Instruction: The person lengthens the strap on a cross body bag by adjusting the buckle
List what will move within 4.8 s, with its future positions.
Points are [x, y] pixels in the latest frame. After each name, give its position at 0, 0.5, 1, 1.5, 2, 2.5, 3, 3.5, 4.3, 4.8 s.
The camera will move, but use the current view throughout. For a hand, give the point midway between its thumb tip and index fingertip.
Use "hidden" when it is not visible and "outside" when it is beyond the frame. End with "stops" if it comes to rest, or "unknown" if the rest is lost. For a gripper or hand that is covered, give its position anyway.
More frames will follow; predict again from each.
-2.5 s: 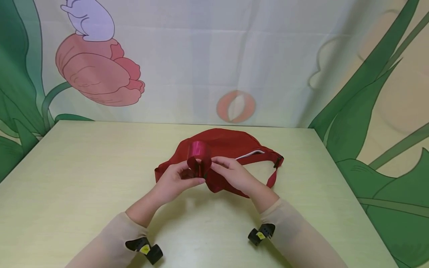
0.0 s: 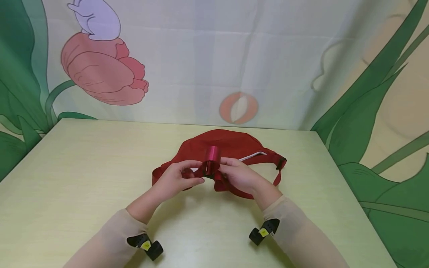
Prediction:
left hand: [205, 170] [207, 170] [206, 169] [208, 169] [209, 169] [203, 169] [207, 169] [205, 168] [199, 171] [194, 171]

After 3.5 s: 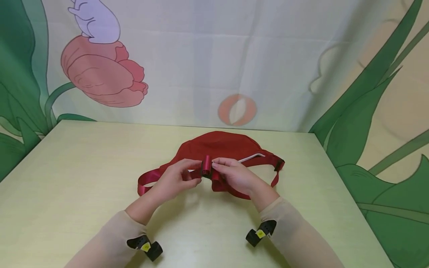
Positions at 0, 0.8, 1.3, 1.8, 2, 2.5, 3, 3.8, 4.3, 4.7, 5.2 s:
left hand: [204, 170] [198, 172] [193, 172] [191, 164] [208, 170] [206, 179] [207, 176] [208, 173] stops
right hand: [210, 164] [211, 164] [212, 164] [212, 163] [208, 166] [213, 172] stops

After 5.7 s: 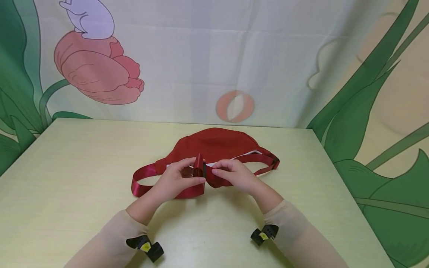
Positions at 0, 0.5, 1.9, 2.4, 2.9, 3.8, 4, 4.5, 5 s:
left hand: [206, 168] [207, 168] [207, 170] [206, 171] [208, 171] [210, 173] [208, 171] [196, 158] [198, 159]
right hand: [211, 169] [211, 169] [211, 168] [214, 168] [213, 167] [214, 167] [215, 167] [228, 169] [245, 157]

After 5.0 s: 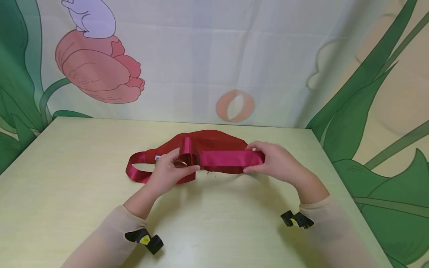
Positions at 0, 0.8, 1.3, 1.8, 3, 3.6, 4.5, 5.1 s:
left hand: [199, 158] [211, 163] [213, 162] [210, 167] stops
right hand: [244, 157] [281, 125] [270, 124] [259, 151] [217, 168] [216, 165] stops

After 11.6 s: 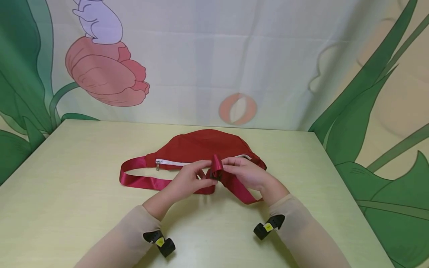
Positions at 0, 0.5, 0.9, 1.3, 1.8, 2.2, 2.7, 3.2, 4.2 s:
left hand: [217, 171] [208, 169] [203, 169] [201, 168] [215, 169] [215, 170] [210, 173] [199, 170] [164, 147]

